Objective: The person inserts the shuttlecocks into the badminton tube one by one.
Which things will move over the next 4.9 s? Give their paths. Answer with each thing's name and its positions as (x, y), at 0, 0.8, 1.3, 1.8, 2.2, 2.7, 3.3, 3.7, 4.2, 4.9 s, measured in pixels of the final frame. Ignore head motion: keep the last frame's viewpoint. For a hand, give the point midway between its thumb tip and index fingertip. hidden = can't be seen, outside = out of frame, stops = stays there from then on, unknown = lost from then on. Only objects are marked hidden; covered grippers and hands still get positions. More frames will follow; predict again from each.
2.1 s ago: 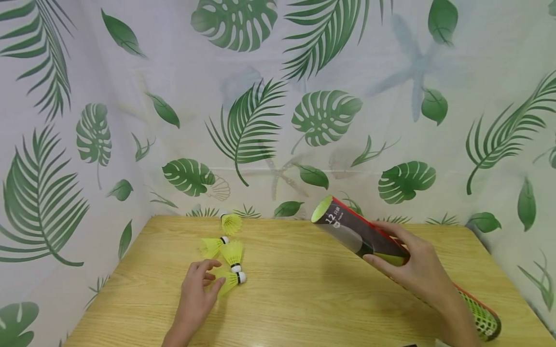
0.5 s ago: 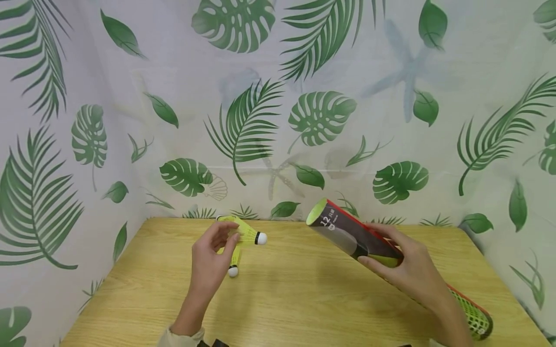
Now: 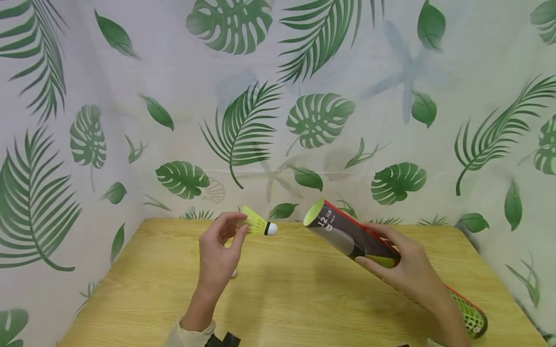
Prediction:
badminton tube: (379, 252) (369, 253) (365, 260) (363, 258) (360, 256) (362, 256) (365, 258) (368, 257) stops
yellow shuttlecock: (258, 224) (274, 214) (283, 220) (290, 220) (291, 218) (296, 214) hidden hidden hidden hidden
left hand: (259, 218) (273, 210) (281, 216) (292, 217) (298, 218) (302, 221) (303, 226) (277, 220) (252, 226) (243, 245)
right hand: (361, 236) (351, 240) (345, 246) (344, 244) (341, 244) (343, 244) (344, 247) (347, 243) stops

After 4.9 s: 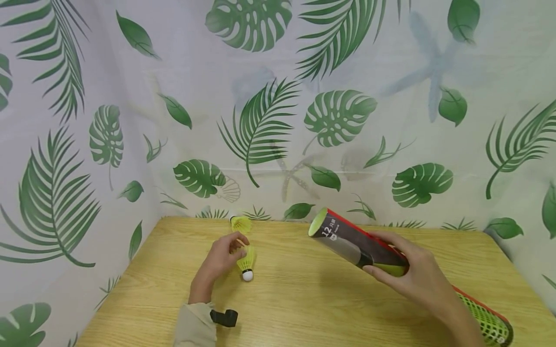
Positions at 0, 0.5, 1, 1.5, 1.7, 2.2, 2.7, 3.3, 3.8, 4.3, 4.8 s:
badminton tube: (390, 259) (391, 259) (390, 258) (387, 256) (387, 256) (386, 258) (382, 259) (379, 261) stops
yellow shuttlecock: (247, 262) (252, 253) (255, 236) (260, 218) (266, 212) (283, 212) (298, 220) (304, 222) (303, 220) (307, 219) hidden
left hand: (258, 242) (262, 235) (261, 221) (263, 211) (267, 208) (281, 209) (295, 216) (308, 223) (309, 224) (313, 228) (312, 228)
right hand: (367, 243) (368, 244) (366, 242) (364, 241) (364, 241) (363, 242) (360, 246) (356, 247) stops

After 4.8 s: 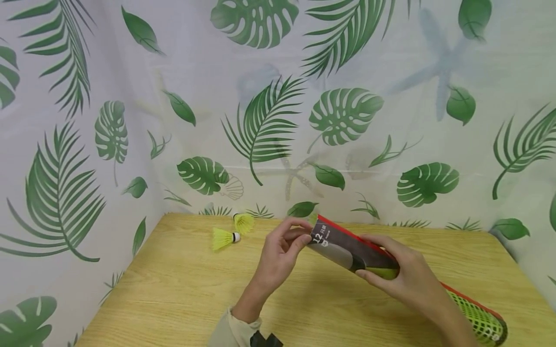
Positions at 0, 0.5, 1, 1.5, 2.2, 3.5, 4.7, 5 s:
yellow shuttlecock: (225, 238) (225, 238) (225, 238) (225, 238) (227, 240) (229, 220) (263, 209) (277, 208)
left hand: (317, 227) (307, 222) (258, 210) (234, 220) (236, 231) (233, 213) (266, 205) (280, 207)
right hand: (359, 248) (363, 247) (366, 243) (364, 244) (364, 245) (365, 246) (368, 241) (369, 241)

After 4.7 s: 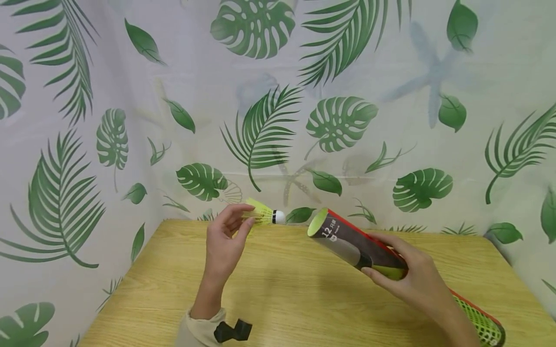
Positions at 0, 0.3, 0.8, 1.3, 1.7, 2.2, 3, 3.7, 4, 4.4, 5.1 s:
yellow shuttlecock: (263, 214) (279, 215) (297, 214) (308, 217) (309, 218) (310, 216) hidden hidden hidden hidden hidden
left hand: (265, 211) (278, 213) (295, 212) (310, 216) (315, 220) (318, 221) (321, 221) (322, 222) (320, 223) (303, 219) (261, 216)

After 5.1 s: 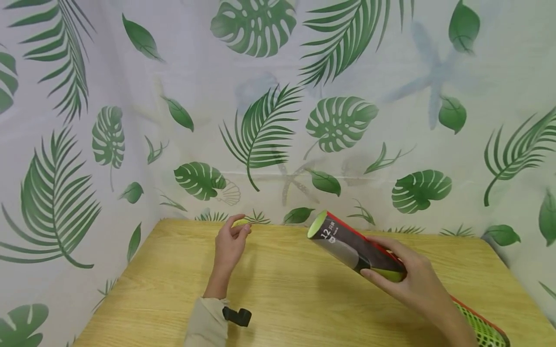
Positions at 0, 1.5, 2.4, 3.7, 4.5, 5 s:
badminton tube: (387, 263) (397, 261) (405, 266) (402, 269) (397, 271) (395, 271)
yellow shuttlecock: (242, 224) (236, 235) (258, 226) (317, 224) (322, 225) hidden
left hand: (259, 216) (242, 226) (259, 220) (315, 223) (329, 230) (329, 231)
right hand: (365, 248) (374, 245) (382, 249) (379, 253) (375, 255) (372, 255)

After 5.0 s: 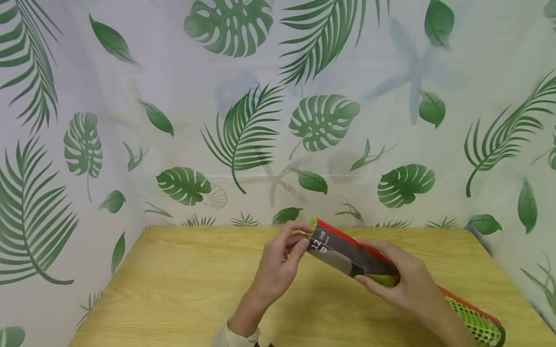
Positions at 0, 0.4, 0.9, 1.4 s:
badminton tube: (382, 268) (379, 269) (361, 272) (369, 297)
left hand: (316, 231) (313, 231) (287, 229) (252, 229)
right hand: (360, 253) (355, 254) (338, 256) (320, 269)

